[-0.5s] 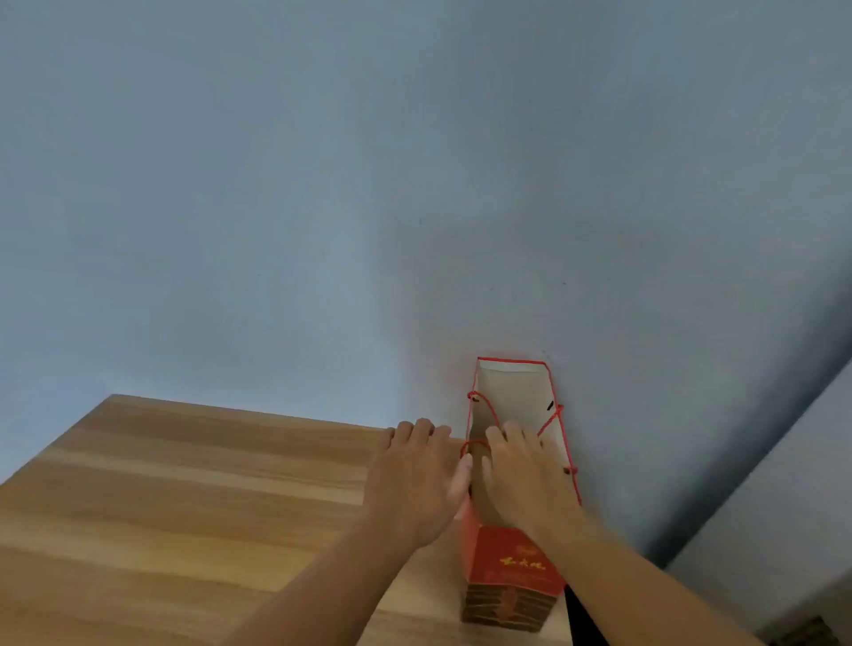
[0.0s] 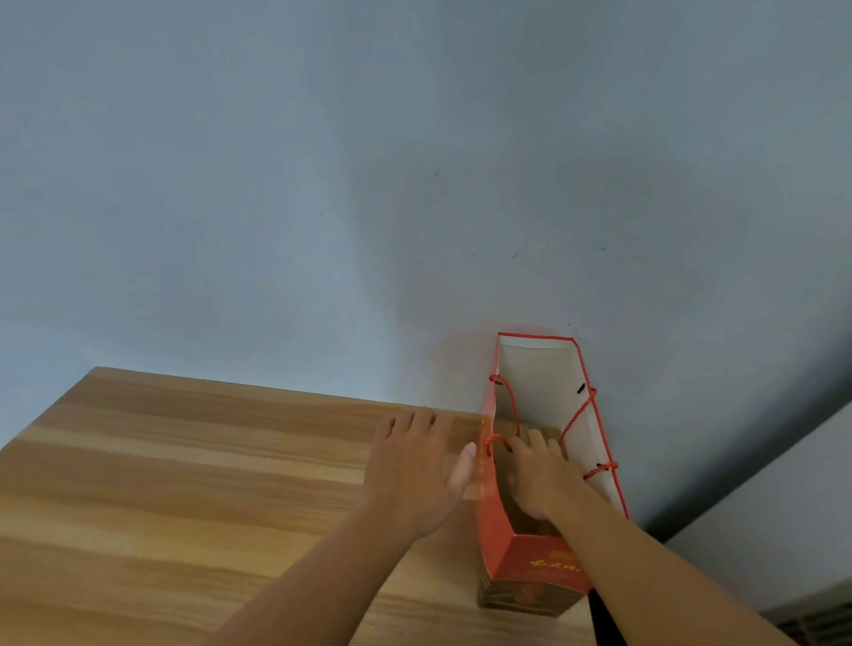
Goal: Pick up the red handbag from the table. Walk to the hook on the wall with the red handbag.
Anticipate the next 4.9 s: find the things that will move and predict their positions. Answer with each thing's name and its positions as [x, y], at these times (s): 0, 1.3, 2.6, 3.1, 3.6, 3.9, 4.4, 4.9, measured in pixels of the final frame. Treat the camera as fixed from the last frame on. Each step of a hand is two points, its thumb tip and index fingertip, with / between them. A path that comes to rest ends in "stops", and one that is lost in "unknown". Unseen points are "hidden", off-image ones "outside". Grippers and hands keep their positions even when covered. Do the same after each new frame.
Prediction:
red paper gift bag with rope handles: [543, 499] [548, 503] outside outside hidden hidden outside outside
left hand: [471, 444]/[448, 424] [542, 361]/[540, 359] outside unknown
right hand: [512, 474]/[508, 439] [572, 375]/[572, 373] outside unknown

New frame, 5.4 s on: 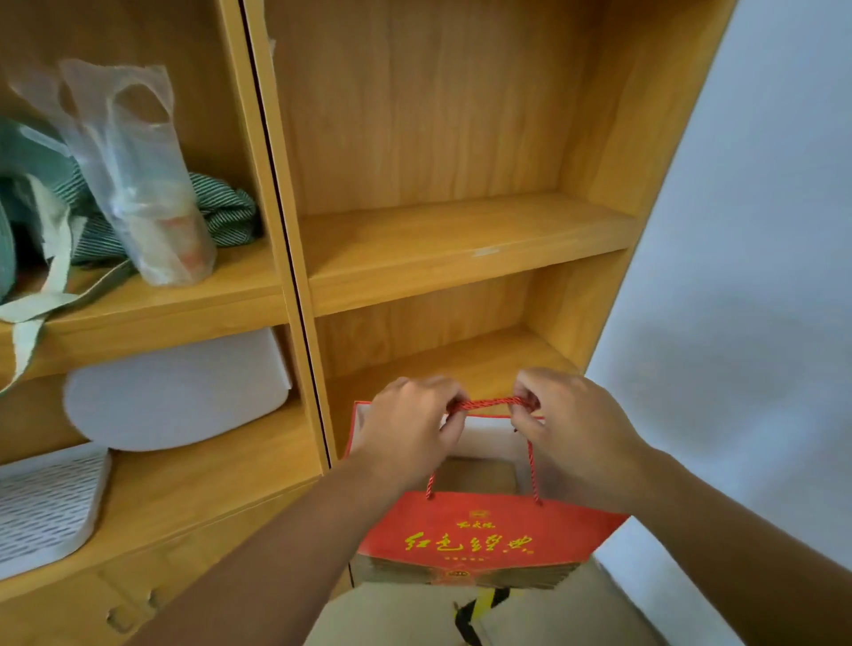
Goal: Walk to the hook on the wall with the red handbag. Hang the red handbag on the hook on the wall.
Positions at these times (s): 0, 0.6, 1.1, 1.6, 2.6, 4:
red paper gift bag with rope handles: [477, 517] [547, 420] [669, 434] [735, 447] [832, 292] outside
left hand: [462, 407]/[463, 407] [548, 331]/[556, 326] [692, 348]/[700, 347] [798, 331]/[808, 329] outside outside
right hand: [515, 403]/[528, 410] [607, 336]/[611, 344] [759, 363]/[765, 369] outside outside outside

